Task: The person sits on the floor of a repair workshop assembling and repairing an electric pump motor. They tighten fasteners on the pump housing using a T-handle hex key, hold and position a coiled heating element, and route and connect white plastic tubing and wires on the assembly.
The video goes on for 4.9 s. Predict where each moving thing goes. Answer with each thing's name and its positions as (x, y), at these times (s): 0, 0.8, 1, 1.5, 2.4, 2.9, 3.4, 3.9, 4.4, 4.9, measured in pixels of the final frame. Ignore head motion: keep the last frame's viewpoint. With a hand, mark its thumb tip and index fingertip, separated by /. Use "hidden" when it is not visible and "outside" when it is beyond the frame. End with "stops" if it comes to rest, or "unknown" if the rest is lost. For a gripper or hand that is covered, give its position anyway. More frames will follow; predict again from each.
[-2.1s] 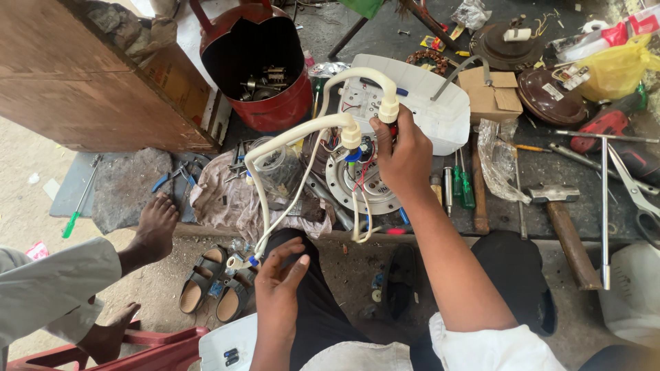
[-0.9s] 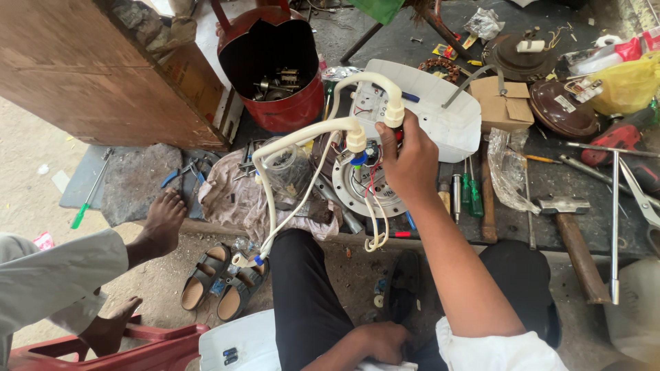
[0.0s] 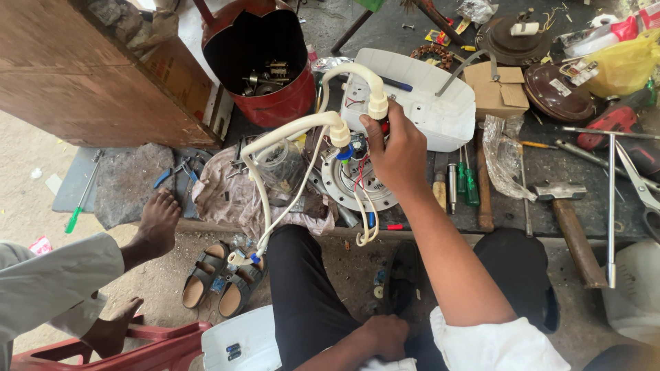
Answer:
heating element assembly with round metal flange, white hoses and wires: (358, 163) (355, 165) (356, 163) (357, 163) (363, 161) (360, 163) (364, 161) (365, 161) (370, 154) (372, 162)
left hand: (407, 358)/(401, 342) (413, 362)/(404, 352) (415, 358)/(405, 345) outside/(409, 350) (390, 305)/(384, 299) (397, 308)/(387, 298) (396, 306)/(385, 298) stops
right hand: (360, 110)/(376, 93) (356, 112)/(371, 97) (355, 113)/(370, 96) (356, 112)/(371, 96) (363, 112)/(380, 94) (356, 108)/(372, 90) (364, 110)/(381, 92) (369, 110)/(384, 92) (367, 102)/(381, 82) (378, 110)/(396, 98)

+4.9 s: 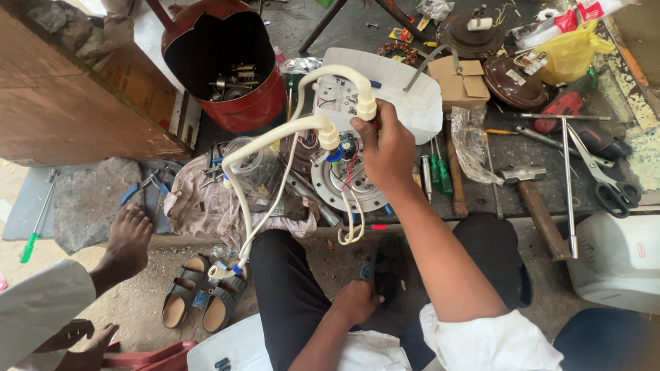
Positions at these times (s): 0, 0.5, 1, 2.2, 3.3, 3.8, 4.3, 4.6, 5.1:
left hand: (385, 297)/(374, 294) (385, 299)/(372, 294) (357, 242)/(349, 234) (325, 267)/(325, 257) (316, 267)/(319, 261) (311, 290)/(318, 276) (326, 251)/(332, 239) (328, 258)/(336, 247) (337, 263)/(339, 254)
right hand: (350, 110)/(367, 98) (356, 109)/(371, 95) (356, 110)/(370, 101) (360, 116)/(372, 105) (360, 112)/(373, 103) (361, 108)/(374, 101) (363, 105)/(377, 100) stops

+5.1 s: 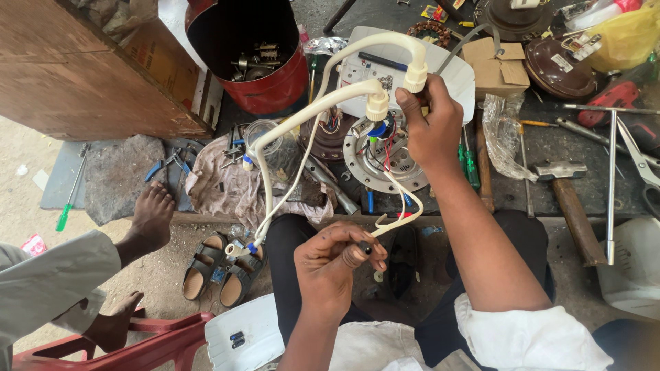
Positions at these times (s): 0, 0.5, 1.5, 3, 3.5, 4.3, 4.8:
heating element assembly with round metal flange, white hoses and wires: (384, 142) (384, 142) (380, 143) (373, 145) (372, 145) stops
left hand: (361, 249)/(363, 240) (380, 272)/(377, 262) (387, 248)/(374, 240) (386, 202)/(369, 197) (381, 216)/(366, 192) (246, 227)/(275, 208) (317, 216)/(329, 212)
right hand: (396, 87)/(410, 82) (394, 88)/(409, 81) (386, 89)/(401, 80) (368, 87)/(385, 74) (366, 87)/(382, 76) (365, 86)/(379, 76) (357, 86)/(375, 78)

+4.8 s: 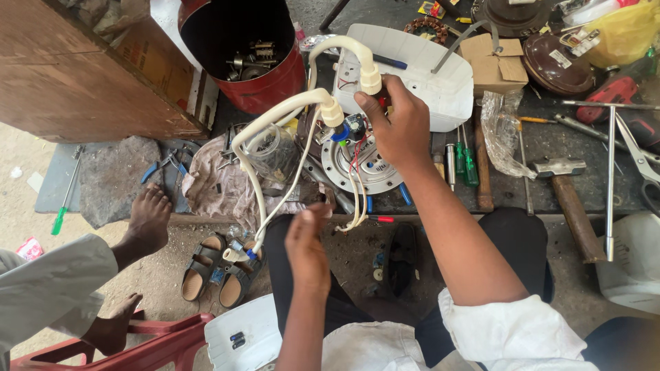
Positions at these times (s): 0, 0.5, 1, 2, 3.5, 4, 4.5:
left hand: (311, 213)/(323, 209) (369, 242)/(369, 228) (367, 242)/(354, 230) (372, 245)/(360, 239) (368, 243)/(358, 239) stops
right hand: (347, 85)/(366, 77) (342, 89)/(361, 83) (342, 87)/(361, 80) (346, 87)/(363, 81) (360, 104)/(382, 56) (356, 102)/(381, 58) (356, 99)/(379, 67)

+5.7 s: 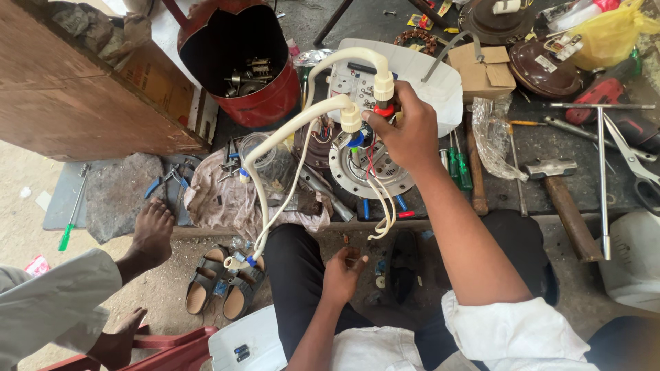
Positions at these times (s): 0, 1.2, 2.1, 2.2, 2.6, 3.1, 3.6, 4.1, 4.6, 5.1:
heating element assembly with round metal flange, white hoses and wires: (368, 148) (370, 149) (372, 159) (374, 167) (373, 178) (372, 178) (378, 177) stops
left hand: (371, 253)/(361, 248) (346, 153)/(336, 149) (342, 171)/(331, 161) (340, 181)/(329, 167) (337, 200)/(330, 187) (336, 202)/(329, 191) (344, 200)/(338, 191) (353, 204)/(347, 194) (341, 191)/(351, 173) (340, 190)/(347, 178)
right hand: (357, 108)/(377, 83) (354, 106)/(373, 76) (360, 117)/(381, 88) (363, 126)/(382, 95) (366, 141)/(385, 112) (365, 143)/(385, 113) (373, 141)/(392, 114) (378, 140)/(397, 114) (374, 139)/(393, 113) (373, 138)/(392, 113)

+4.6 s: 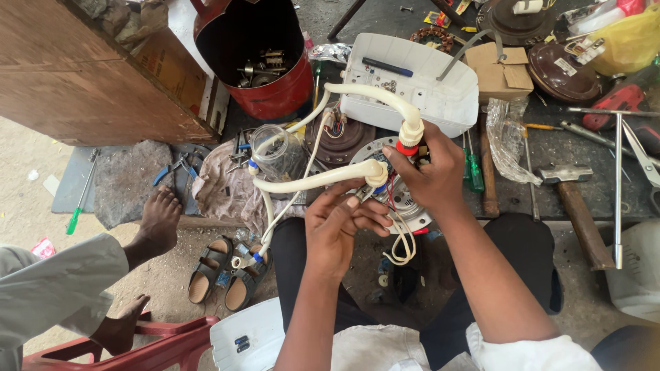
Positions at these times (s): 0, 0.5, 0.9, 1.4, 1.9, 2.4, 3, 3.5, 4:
heating element assembly with round metal flange, white hoses and wires: (391, 188) (389, 186) (390, 182) (384, 180) (389, 178) (390, 177) (400, 167) (385, 159) (387, 163)
left hand: (352, 199)/(362, 181) (350, 197)/(358, 185) (351, 190)/(358, 176) (376, 179)/(355, 157) (395, 150)/(384, 130) (381, 141)/(345, 109) (401, 131)/(392, 92) (379, 256)/(363, 248) (418, 305)/(405, 286)
right hand: (387, 148)/(408, 123) (386, 147)/(406, 123) (389, 141)/(411, 121) (384, 143)/(406, 122) (394, 144)/(414, 123) (394, 143)/(413, 122) (405, 136)/(425, 121) (392, 120)/(415, 107) (389, 127)/(411, 110)

